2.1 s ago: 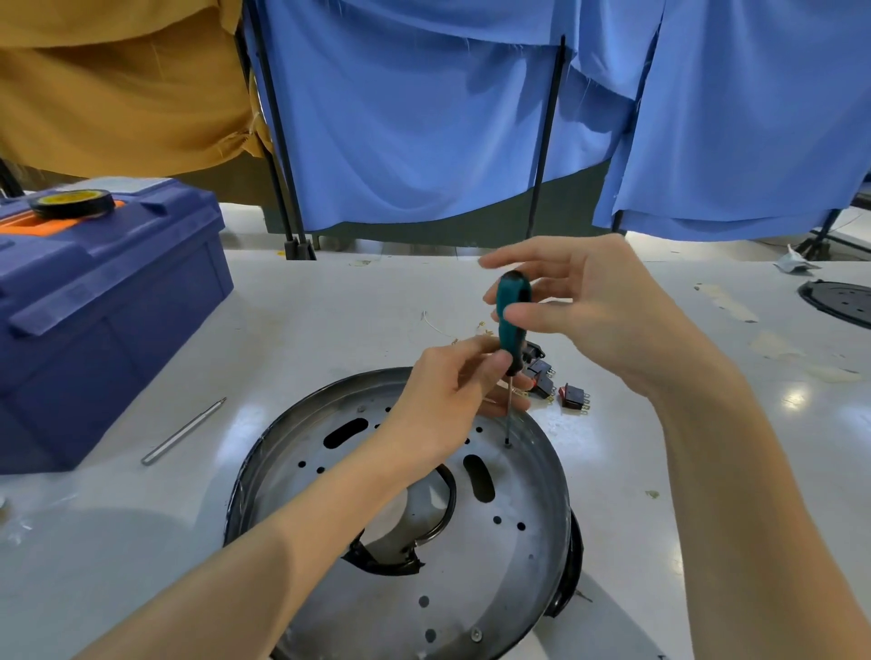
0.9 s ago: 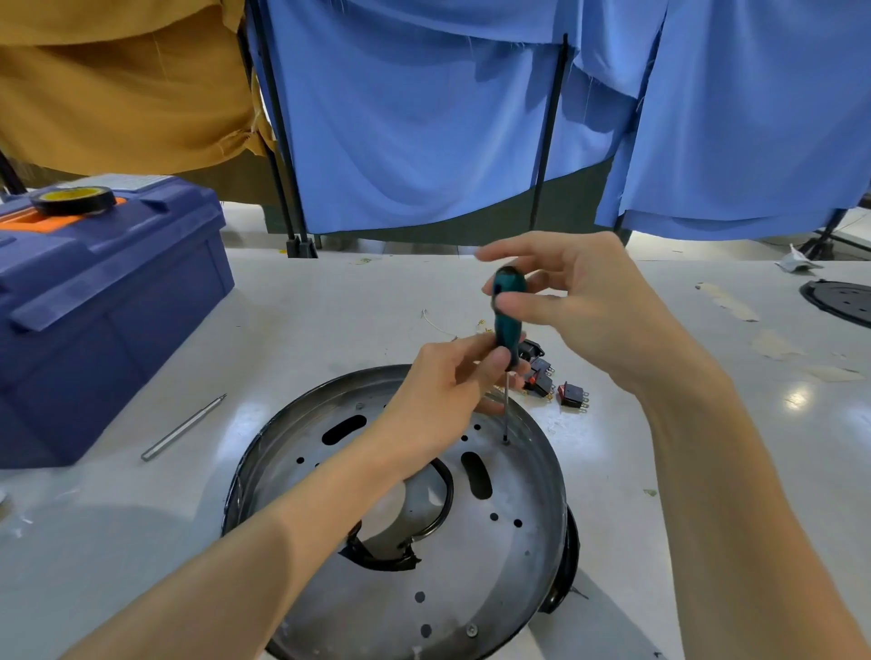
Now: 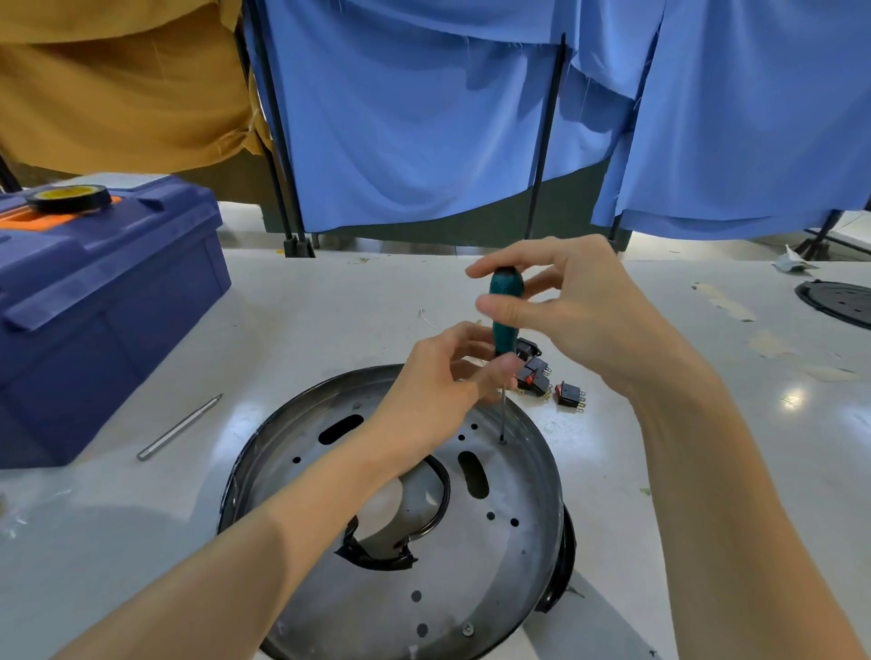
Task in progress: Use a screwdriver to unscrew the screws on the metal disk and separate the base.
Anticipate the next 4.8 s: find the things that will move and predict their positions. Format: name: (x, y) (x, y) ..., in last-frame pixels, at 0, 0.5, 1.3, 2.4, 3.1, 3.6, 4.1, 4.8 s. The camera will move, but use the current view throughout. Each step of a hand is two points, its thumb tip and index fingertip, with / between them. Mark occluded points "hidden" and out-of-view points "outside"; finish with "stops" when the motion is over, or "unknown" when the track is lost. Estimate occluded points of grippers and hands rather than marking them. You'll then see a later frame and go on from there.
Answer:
teal-handled screwdriver: (505, 331) (501, 331) (530, 319) (594, 406) (594, 410) (574, 377) (697, 426) (728, 431)
long silver screw: (502, 440) (502, 440) (507, 437) hidden hidden (503, 351) (563, 434) (566, 436)
left hand: (514, 353)/(516, 340) (510, 362)/(504, 356) (510, 444)/(508, 431) (488, 428)/(495, 417) (487, 421)/(504, 398) (501, 353)/(491, 345) (485, 411)/(507, 374) (462, 381)/(475, 391)
right hand: (472, 297)/(467, 271) (484, 282)/(466, 270) (527, 281)/(514, 249) (520, 399)/(522, 413) (519, 403)/(517, 416) (495, 367)/(502, 370) (566, 446)/(586, 422) (542, 394)/(569, 408)

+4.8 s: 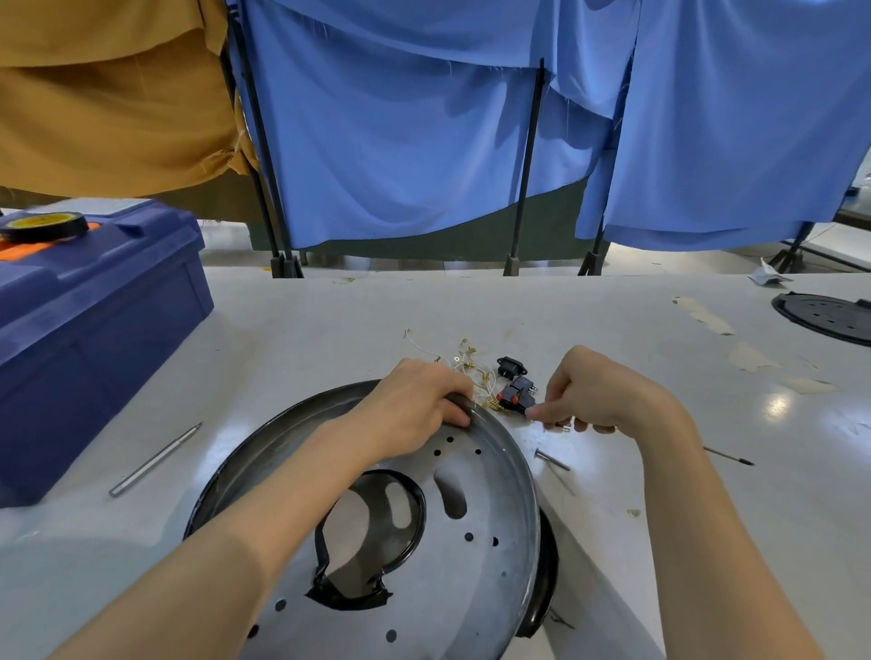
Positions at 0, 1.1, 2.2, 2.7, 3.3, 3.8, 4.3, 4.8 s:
teal-handled screwdriver: (710, 450) (646, 469) (509, 413) (529, 353) (505, 365) (501, 376) (536, 318) (479, 352)
round metal disk with black base: (367, 536) (339, 501) (354, 534) (432, 533) (429, 516) (395, 526) (376, 536) (370, 544)
left hand: (447, 404)/(459, 416) (400, 357)/(404, 364) (402, 397)/(397, 401) (413, 397)/(413, 367) (408, 392)/(414, 356) (419, 400)/(410, 361) (411, 429)/(401, 389) (403, 431)/(361, 414)
right hand: (528, 415)/(555, 429) (498, 484)/(515, 482) (473, 464)/(490, 444) (467, 384)/(500, 374) (457, 385)/(477, 386) (468, 400)/(482, 409) (544, 237)/(551, 272) (491, 270)/(484, 307)

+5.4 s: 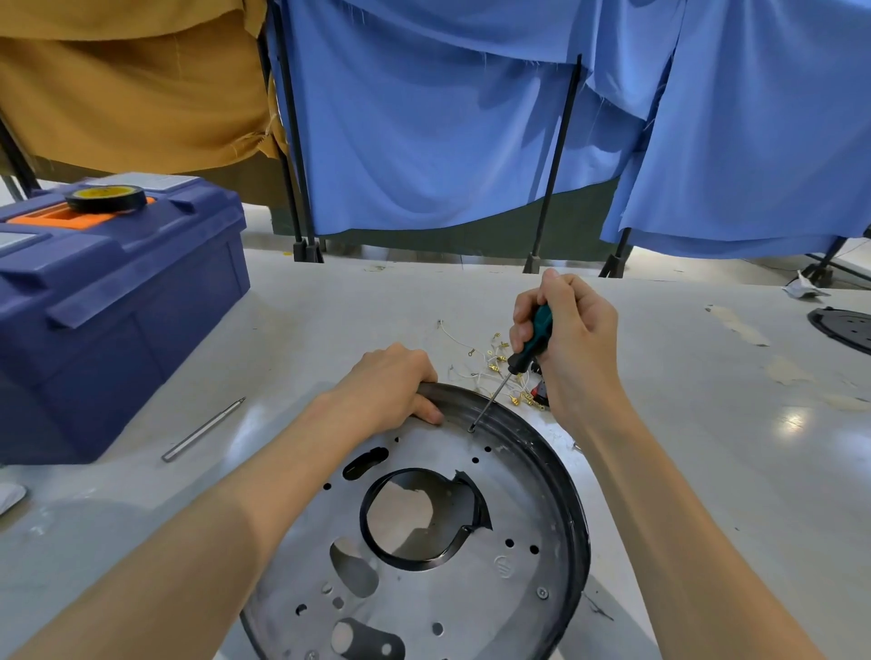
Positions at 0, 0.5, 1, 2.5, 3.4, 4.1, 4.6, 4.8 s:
teal-handled screwdriver: (529, 347) (506, 342) (488, 332) (483, 336) stops
left hand: (443, 418)/(413, 406) (445, 418)/(428, 410) (486, 341)/(505, 332) (480, 351)/(497, 345) (494, 354)/(488, 358) (480, 348)/(499, 347) (505, 362)/(508, 351) (487, 342)/(514, 349)
right hand: (545, 273)/(535, 305) (506, 275)/(503, 289) (481, 286)/(471, 261) (486, 296)/(466, 271) (449, 304)/(454, 275) (466, 297)/(456, 274) (453, 309)/(449, 270) (477, 300)/(455, 281)

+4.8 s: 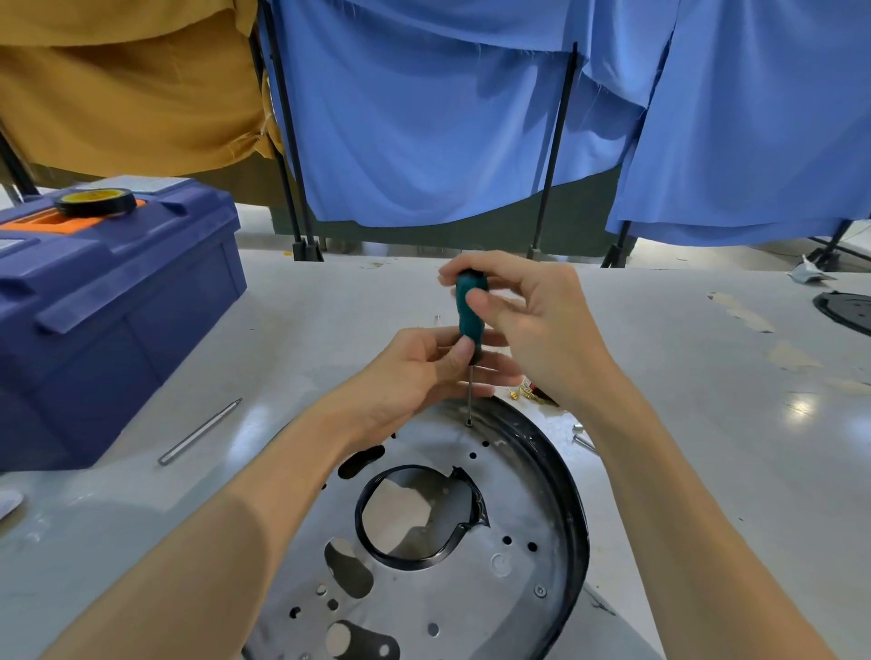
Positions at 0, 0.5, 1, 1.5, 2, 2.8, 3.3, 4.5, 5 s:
teal-handled screwdriver: (471, 329) (474, 334) (473, 325) (473, 333) (477, 325) (485, 328) (539, 278) (523, 382) (531, 367)
long silver screw: (470, 423) (470, 423) (470, 423) (470, 423) (470, 423) (470, 423) (470, 423) hidden (478, 393)
left hand: (479, 336)/(508, 342) (485, 349)/(493, 340) (480, 339)/(500, 334) (491, 349)/(493, 325) (474, 343)/(496, 338) (490, 350)/(496, 331) (483, 405)/(470, 382) (462, 398)/(467, 396) (467, 377)/(466, 371)
right hand: (467, 293)/(444, 273) (442, 303)/(441, 272) (482, 297)/(455, 248) (446, 297)/(444, 265) (477, 285)/(458, 253) (457, 292)/(460, 251) (545, 238)/(521, 206) (502, 403)/(516, 421) (487, 394)/(487, 388)

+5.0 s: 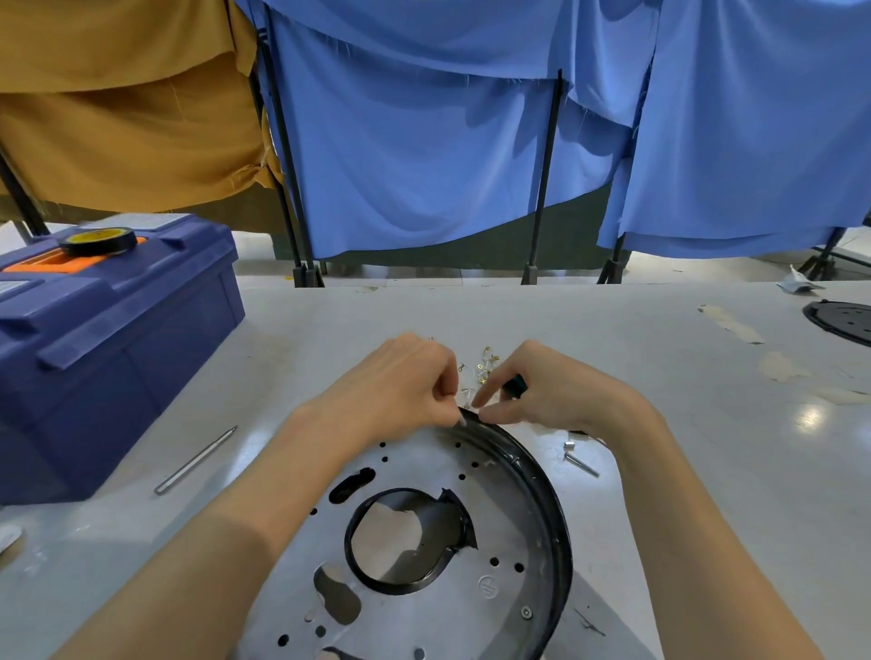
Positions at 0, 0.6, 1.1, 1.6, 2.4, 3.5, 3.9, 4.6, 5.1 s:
teal-handled screwdriver: (516, 388) (747, 473) (744, 480) (747, 484) (496, 420) (508, 349) (487, 355) (466, 364) (460, 376)
round metal disk with black base: (401, 546) (402, 545) (402, 545) (377, 518) (325, 486) (400, 551) stops
long silver screw: (463, 415) (600, 457) (587, 461) stops
left hand: (453, 400)/(452, 394) (444, 433)/(445, 422) (440, 425)/(417, 430) (411, 388)/(394, 401) (353, 359)/(369, 341) (431, 420)/(416, 429) (434, 421)/(432, 437) (430, 420)/(425, 436) (433, 425)/(433, 426)
right hand: (473, 415)/(474, 410) (583, 449)/(601, 437) (592, 475)/(606, 458) (563, 421)/(570, 426) (471, 449)/(478, 442) (506, 276)/(510, 322) (470, 289)/(488, 330) (429, 315)/(464, 345) (436, 362)/(472, 383)

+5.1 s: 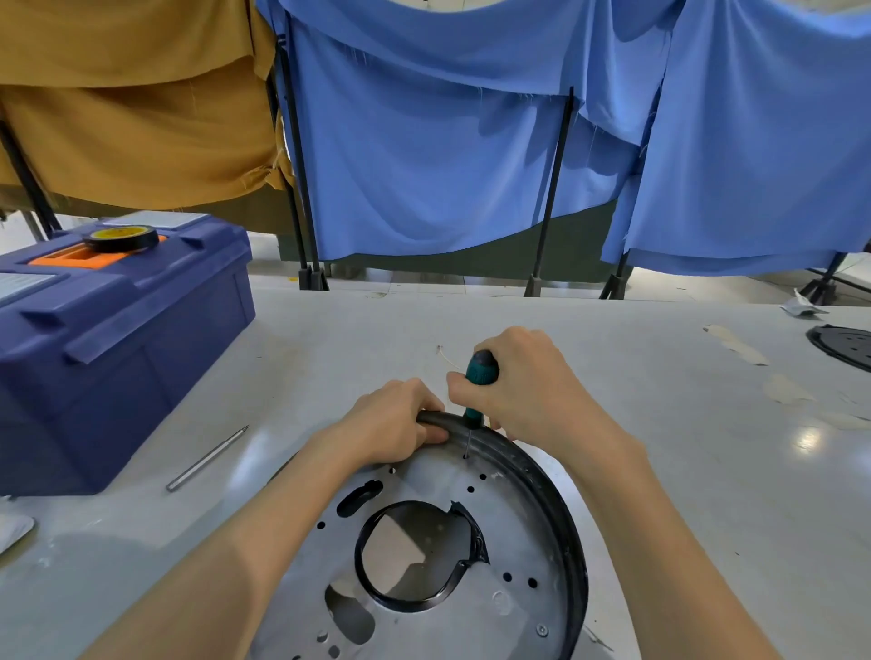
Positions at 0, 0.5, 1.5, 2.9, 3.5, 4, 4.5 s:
teal-handled screwdriver: (478, 386) (487, 386) (573, 314) (593, 329) (573, 331) (576, 332) (567, 337)
round metal disk with black base: (412, 559) (415, 565) (413, 545) (410, 513) (396, 527) (396, 532) (413, 548)
left hand: (445, 433)/(444, 434) (449, 437)/(438, 449) (438, 414)/(424, 424) (413, 388)/(405, 403) (390, 414)/(380, 415) (490, 421)/(472, 420) (398, 429)/(405, 406)
right hand: (454, 372)/(489, 394) (467, 379)/(506, 394) (576, 271)/(577, 315) (588, 305)/(604, 318) (581, 300)/(582, 322) (582, 302)/(586, 321) (563, 312)/(577, 327)

